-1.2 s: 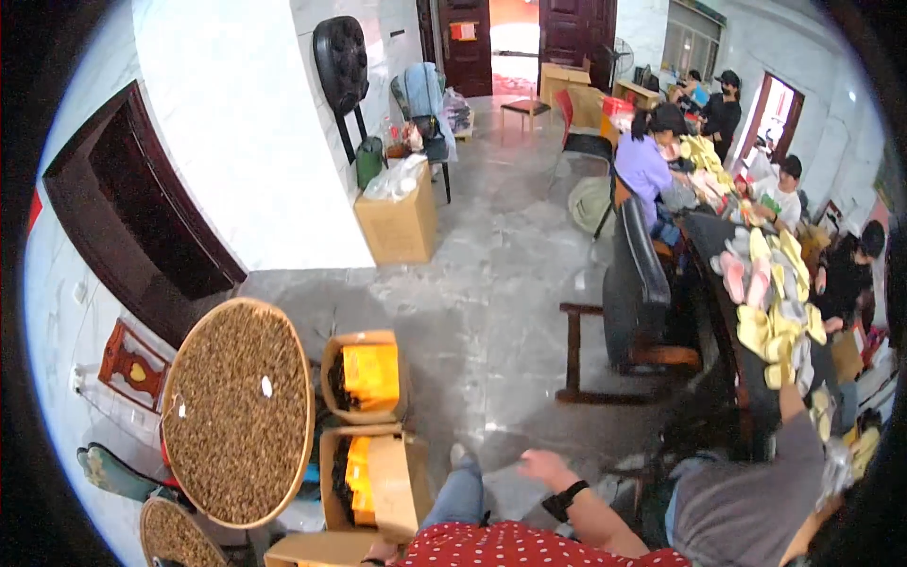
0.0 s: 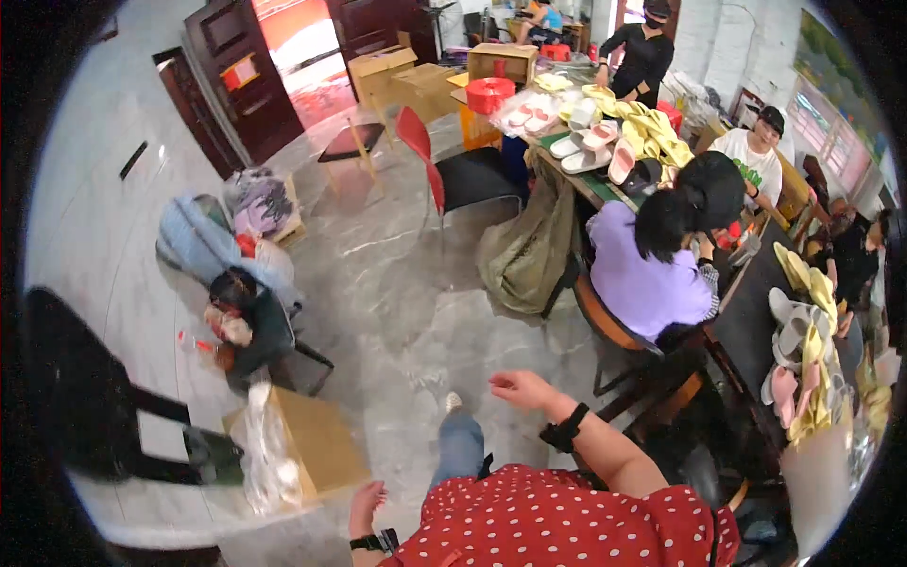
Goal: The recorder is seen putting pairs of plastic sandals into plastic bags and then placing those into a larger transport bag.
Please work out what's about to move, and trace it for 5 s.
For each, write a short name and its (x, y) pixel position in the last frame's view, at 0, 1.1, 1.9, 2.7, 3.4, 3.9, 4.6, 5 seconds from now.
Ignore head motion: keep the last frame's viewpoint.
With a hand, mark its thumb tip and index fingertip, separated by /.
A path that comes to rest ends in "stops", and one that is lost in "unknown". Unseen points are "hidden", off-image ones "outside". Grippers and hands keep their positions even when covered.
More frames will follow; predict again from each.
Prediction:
stack of clear plastic bags: (819, 485) (819, 485) hidden (775, 534) (585, 400) (397, 251) (427, 100) (477, 87)
left hand: (380, 482)/(383, 487) (593, 364)/(602, 371) unknown
right hand: (495, 393)/(494, 383) (683, 539)/(687, 534) unknown

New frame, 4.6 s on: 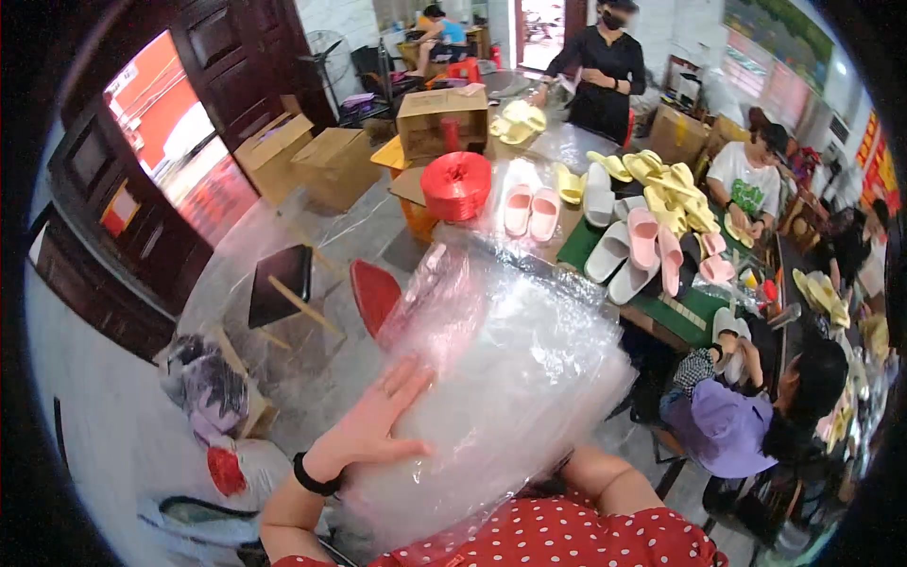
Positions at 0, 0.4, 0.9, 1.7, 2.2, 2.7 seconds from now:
stack of clear plastic bags: (485, 383) (496, 264) (495, 185) (506, 189) (499, 183) (498, 177)
left hand: (432, 453)/(426, 370) (465, 276)/(457, 221) (512, 189)/(494, 165) (530, 199)/(516, 179) (508, 180)/(507, 170) (509, 180)/(506, 168)

